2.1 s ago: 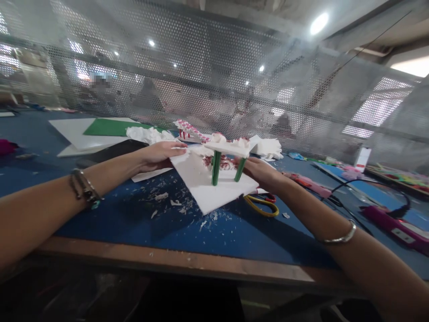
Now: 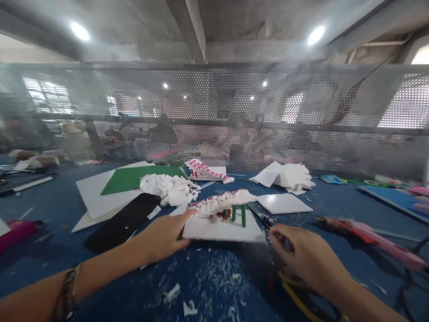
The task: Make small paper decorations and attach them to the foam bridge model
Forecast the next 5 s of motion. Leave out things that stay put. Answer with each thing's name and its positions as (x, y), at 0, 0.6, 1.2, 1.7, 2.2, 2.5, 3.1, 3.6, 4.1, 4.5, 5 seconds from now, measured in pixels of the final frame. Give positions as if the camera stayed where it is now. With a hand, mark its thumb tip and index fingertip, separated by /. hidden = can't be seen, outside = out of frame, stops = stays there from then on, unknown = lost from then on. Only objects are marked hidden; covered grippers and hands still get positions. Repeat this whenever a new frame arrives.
white foam bridge model with green pillars: (223, 219) (223, 222) (223, 222) (224, 220) (233, 188) (229, 195) (241, 191) stops
white tissue paper strip: hidden hidden (172, 225) (163, 231) (154, 237) (159, 259) (203, 235) (245, 227) (242, 215) (242, 216) (244, 198)
left hand: (187, 238)/(194, 214) (198, 244)/(195, 223) (174, 233)/(179, 215) (150, 212)/(146, 191) (152, 236)/(153, 237) (160, 259)/(158, 260) (211, 228)/(205, 234) (246, 236)/(238, 232) (228, 218)/(234, 220) (234, 213)/(230, 218) (221, 196)/(216, 204)
right hand: (274, 235)/(272, 242) (264, 231)/(269, 243) (246, 214)/(234, 200) (245, 205)/(235, 196) (253, 180)/(248, 172) (237, 190)/(229, 179) (209, 237)/(204, 236) (238, 239)/(228, 221) (258, 210)/(256, 210) (251, 214)/(249, 202) (273, 184)/(274, 188)

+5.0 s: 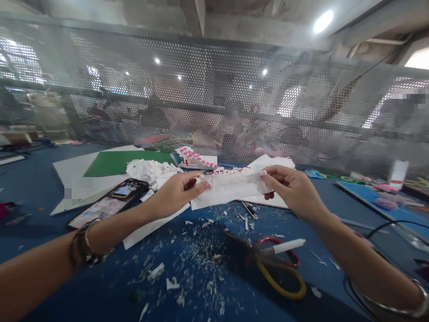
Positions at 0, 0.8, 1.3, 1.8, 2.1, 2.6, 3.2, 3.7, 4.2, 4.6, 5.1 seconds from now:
white tissue paper strip: (231, 188) (224, 174) (228, 195) (233, 235) (217, 219) (200, 180) (195, 187) (196, 221) (212, 215) (216, 243) (216, 260)
yellow-handled scissors: (276, 274) (276, 274) (276, 274) (276, 274) (276, 274) (274, 257) (262, 225) (253, 215) (258, 222) stops
left hand: (209, 185)/(204, 192) (196, 169)/(201, 158) (214, 217)/(234, 185) (219, 223)/(216, 221) (207, 197)/(199, 201) (189, 166)/(188, 170) (190, 173)/(191, 175) (204, 198)/(192, 202) (212, 198)/(205, 203) (204, 245)/(202, 249) (199, 273)/(200, 278)
right hand: (260, 176)/(261, 180) (265, 180)/(255, 174) (233, 222)/(231, 205) (232, 221)/(231, 224) (238, 238)/(238, 226) (248, 226)/(245, 226) (243, 205)/(242, 202) (252, 218)/(260, 239) (229, 221)/(229, 195) (229, 249)/(227, 249) (212, 284)/(210, 278)

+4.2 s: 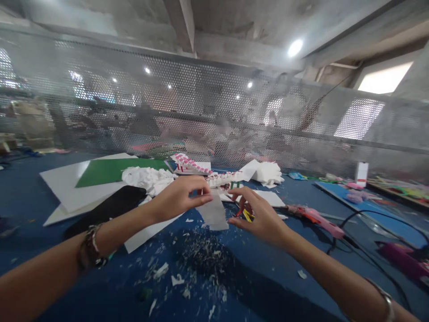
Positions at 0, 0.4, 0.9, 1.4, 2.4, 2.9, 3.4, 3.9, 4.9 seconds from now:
white tissue paper strip: (213, 211) (218, 235) (218, 253) (223, 244) (219, 248) (219, 247) (212, 244) (211, 192) (202, 235)
left hand: (213, 196)/(206, 201) (208, 237)/(205, 243) (203, 265)/(204, 269) (203, 289)/(200, 287) (193, 278)/(203, 269) (196, 290)/(206, 273) (206, 248)/(203, 253) (208, 210)/(206, 211) (203, 266)/(198, 275)
right hand: (228, 216)/(226, 193) (229, 239)/(227, 241) (215, 274)/(213, 270) (211, 305)/(213, 289) (215, 278)/(213, 285) (208, 279)/(207, 285) (210, 248)/(214, 257) (220, 206)/(213, 207) (212, 267)/(213, 272)

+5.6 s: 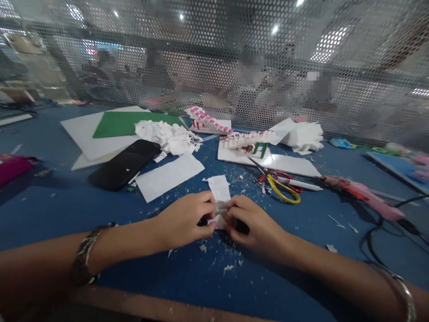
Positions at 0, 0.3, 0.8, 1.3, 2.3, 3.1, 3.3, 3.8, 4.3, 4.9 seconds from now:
left hand: (214, 222)/(208, 227) (214, 220)/(206, 227) (211, 225)/(204, 230) (210, 227)/(219, 226) (217, 229)/(213, 233) (208, 228)/(218, 222) (213, 238)/(217, 228) (218, 234)/(219, 224) (216, 238)/(216, 232) (219, 236)/(216, 239)
right hand: (226, 226)/(231, 232) (227, 225)/(230, 231) (229, 225)/(231, 230) (231, 228)/(227, 231) (228, 229)/(229, 233) (230, 230)/(229, 232) (230, 233)/(226, 228) (227, 235)/(220, 226) (228, 236)/(227, 233) (224, 237)/(223, 239)

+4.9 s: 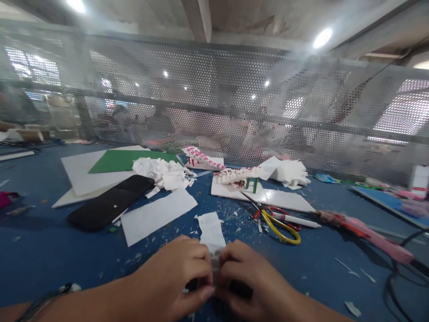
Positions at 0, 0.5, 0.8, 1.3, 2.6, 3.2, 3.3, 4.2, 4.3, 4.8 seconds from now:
white tissue paper strip: (212, 240) (212, 239) (211, 240) (211, 242) (213, 241) (212, 240) (212, 238) (214, 226) (228, 242) (279, 286)
left hand: (211, 291)/(207, 297) (209, 287)/(202, 295) (205, 290)/(200, 294) (202, 288)/(196, 295) (212, 288)/(203, 291) (214, 289)/(206, 283) (211, 290)/(210, 286) (231, 262)/(227, 259) (241, 241)/(234, 238) (266, 251)/(261, 247)
right hand: (217, 293)/(217, 297) (214, 290)/(220, 296) (217, 291)/(220, 296) (217, 289)/(220, 295) (220, 290)/(221, 294) (224, 286)/(221, 291) (223, 285)/(220, 289) (234, 255)/(233, 258) (240, 235)/(239, 236) (269, 254)/(263, 241)

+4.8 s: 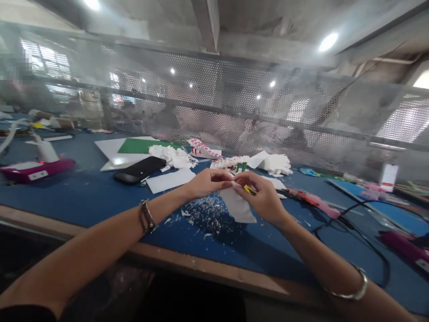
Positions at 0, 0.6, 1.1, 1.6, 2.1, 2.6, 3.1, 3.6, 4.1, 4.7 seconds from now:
white tissue paper strip: (238, 202) (233, 203) (236, 202) (238, 205) (239, 205) (238, 202) (230, 201) (230, 204) (231, 204) (224, 203)
right hand: (234, 187)/(233, 182) (232, 191)/(231, 189) (232, 190)/(232, 190) (232, 190)/(234, 191) (233, 191)/(236, 192) (233, 187)/(237, 188) (235, 185)/(237, 187) (235, 188)/(236, 189) (236, 188)/(237, 190) (234, 191)/(231, 188)

